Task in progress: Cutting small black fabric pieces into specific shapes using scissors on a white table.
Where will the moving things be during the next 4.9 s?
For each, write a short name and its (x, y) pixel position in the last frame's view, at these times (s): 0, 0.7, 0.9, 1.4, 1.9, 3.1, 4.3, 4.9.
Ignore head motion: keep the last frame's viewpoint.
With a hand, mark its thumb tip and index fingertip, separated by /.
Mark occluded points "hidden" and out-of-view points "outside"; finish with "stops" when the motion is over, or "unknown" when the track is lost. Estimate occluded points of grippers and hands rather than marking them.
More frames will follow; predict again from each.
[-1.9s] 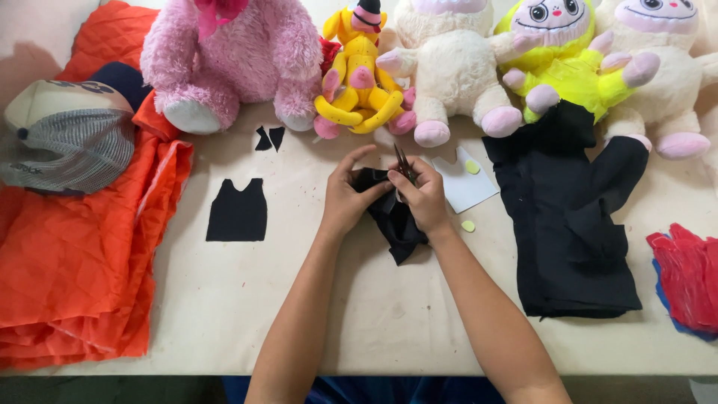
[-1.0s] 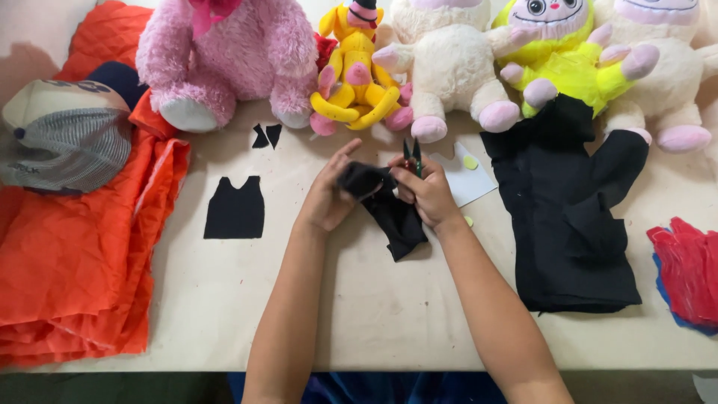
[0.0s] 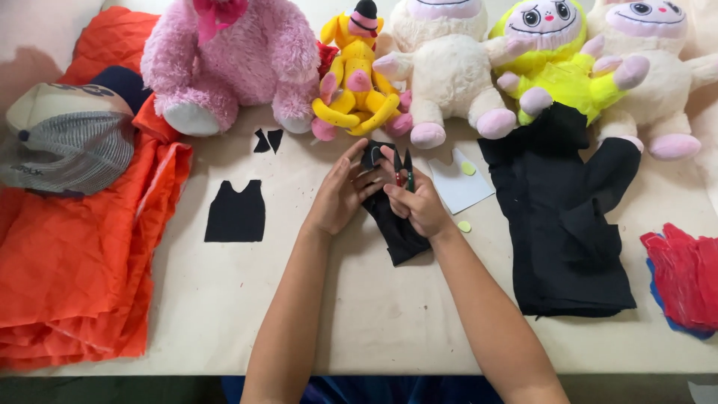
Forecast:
small thread snips: (404, 174) (397, 172) (379, 174) (371, 176) (374, 176) stops
small black fabric piece with chalk outline: (376, 156) (357, 156) (342, 151) (351, 153) (354, 153) (355, 152) (353, 149) (360, 152)
left hand: (344, 158)/(363, 139) (351, 161)/(348, 140) (345, 162)/(335, 137) (357, 166)/(343, 134) (362, 170)/(346, 134) (365, 170)/(348, 131) (364, 168)/(334, 125) (373, 172)/(348, 127)
right hand: (381, 184)/(377, 145) (398, 163)/(376, 162) (388, 166)/(368, 177) (381, 173)/(372, 191) (381, 171)/(371, 190) (379, 170)/(371, 191) (381, 168)/(370, 190) (383, 167)/(372, 184)

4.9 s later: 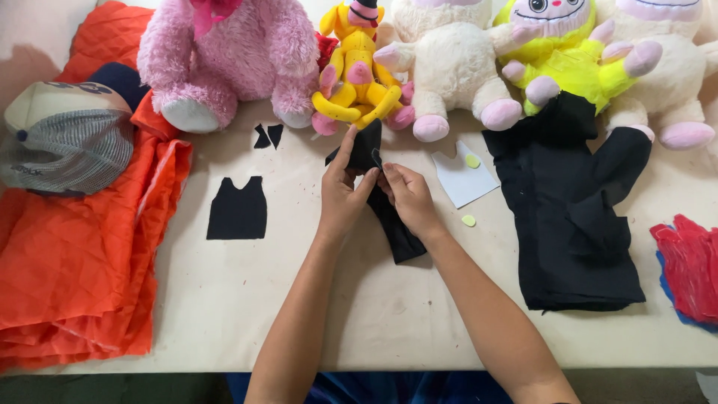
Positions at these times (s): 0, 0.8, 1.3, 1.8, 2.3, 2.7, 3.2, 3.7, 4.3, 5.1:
small black fabric piece with chalk outline: (362, 148) (344, 153) (345, 153) (354, 156) (356, 157) (352, 155) (358, 155) stops
left hand: (376, 169)/(350, 123) (344, 157)/(323, 125) (352, 163)/(323, 121) (363, 173)/(337, 125) (365, 174)/(340, 124) (362, 170)/(332, 121) (368, 174)/(334, 118) (368, 177)/(333, 119) stops
right hand: (387, 163)/(376, 180) (391, 163)/(375, 186) (385, 167)/(376, 191) (383, 169)/(377, 194) stops

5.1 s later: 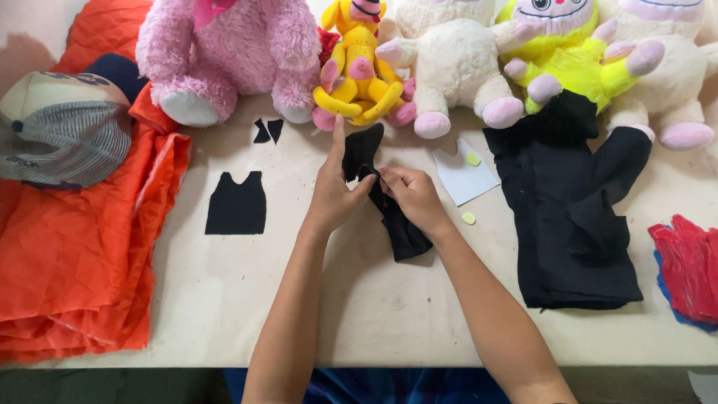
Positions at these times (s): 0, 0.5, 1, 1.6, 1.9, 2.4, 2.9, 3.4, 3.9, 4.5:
small thread snips: (378, 173) (379, 172) (419, 155) (437, 155) (430, 158) (388, 178) (386, 175) stops
small black fabric piece with chalk outline: (361, 149) (355, 149) (380, 162) (394, 171) (393, 171) (372, 156) (378, 156) stops
left hand: (371, 176)/(336, 112) (364, 167)/(334, 113) (370, 183)/(363, 128) (372, 172)/(368, 137) (373, 174)/(377, 154) (363, 162)/(358, 137) (372, 167)/(366, 138) (379, 169)/(369, 135) stops
right hand: (381, 166)/(380, 193) (385, 164)/(382, 191) (416, 152)/(405, 167) (411, 156)/(416, 154) (417, 150)/(426, 141) (394, 165)/(378, 187) (393, 163)/(378, 186) stops

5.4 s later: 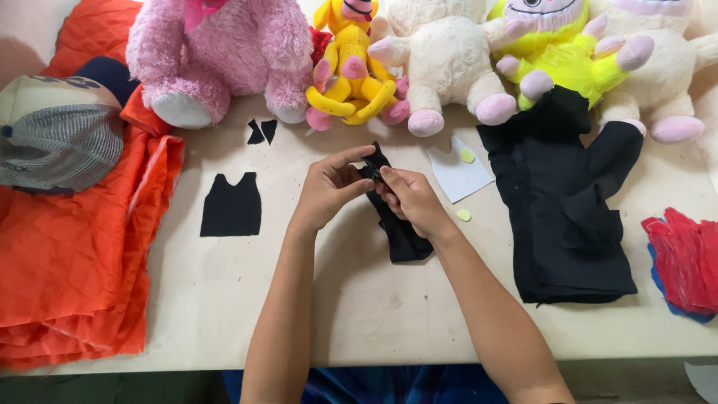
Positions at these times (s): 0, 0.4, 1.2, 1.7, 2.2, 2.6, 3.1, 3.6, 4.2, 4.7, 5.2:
small thread snips: (379, 178) (379, 179) (378, 182) (405, 171) (415, 160) (409, 160) (409, 160) (426, 155) (418, 156) (436, 153) (394, 177)
small black fabric piece with chalk outline: (375, 165) (374, 165) (378, 173) (385, 188) (391, 183) (386, 185) (386, 184) (386, 174) (374, 184) (382, 172) (379, 154)
tiny black fabric offcut: hidden hidden hidden (371, 189) (317, 168) (252, 126) stops
left hand: (373, 185)/(372, 148) (372, 186)/(370, 150) (373, 196)/(375, 156) (378, 204)/(387, 166) (346, 157)/(340, 152) (284, 151)/(277, 127) (337, 159)/(348, 178) (378, 167)/(375, 178) (386, 176)/(385, 173) (355, 156)/(356, 143) (364, 160)/(363, 126)
right hand: (383, 165)/(376, 191) (384, 166)/(377, 192) (385, 172)/(382, 198) (387, 176)/(385, 173) (393, 166)/(396, 164) (389, 167)/(391, 165) (389, 168)/(391, 165) (404, 161)/(404, 160) (400, 164)/(394, 157) (406, 158)/(407, 153) (371, 183)/(370, 150)

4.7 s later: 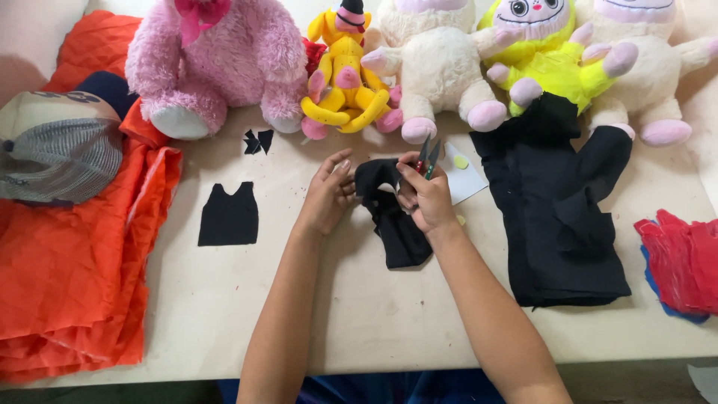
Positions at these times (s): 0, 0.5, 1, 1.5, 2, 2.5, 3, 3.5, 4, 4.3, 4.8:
small thread snips: (427, 160) (386, 184) (383, 179) (385, 176) (366, 181) (357, 183) (364, 178) stops
small black fabric piece with chalk outline: (376, 180) (371, 163) (356, 166) (343, 169) (336, 170) (334, 167) (342, 168) (346, 169) (345, 167) (344, 170) (350, 168)
left hand: (348, 164)/(350, 152) (357, 169)/(356, 135) (349, 162)/(349, 144) (339, 164)/(340, 151) (334, 170)/(330, 155) (333, 170)/(321, 149) (349, 175)/(325, 145) (349, 177)/(328, 152) (354, 180)/(332, 152) (357, 179)/(349, 163) (354, 179)/(341, 158)
right hand: (398, 165)/(400, 161) (364, 191)/(362, 158) (365, 187)/(361, 160) (367, 181)/(360, 168) (378, 174)/(359, 177) (363, 184)/(354, 194) (366, 180)/(358, 195) stops

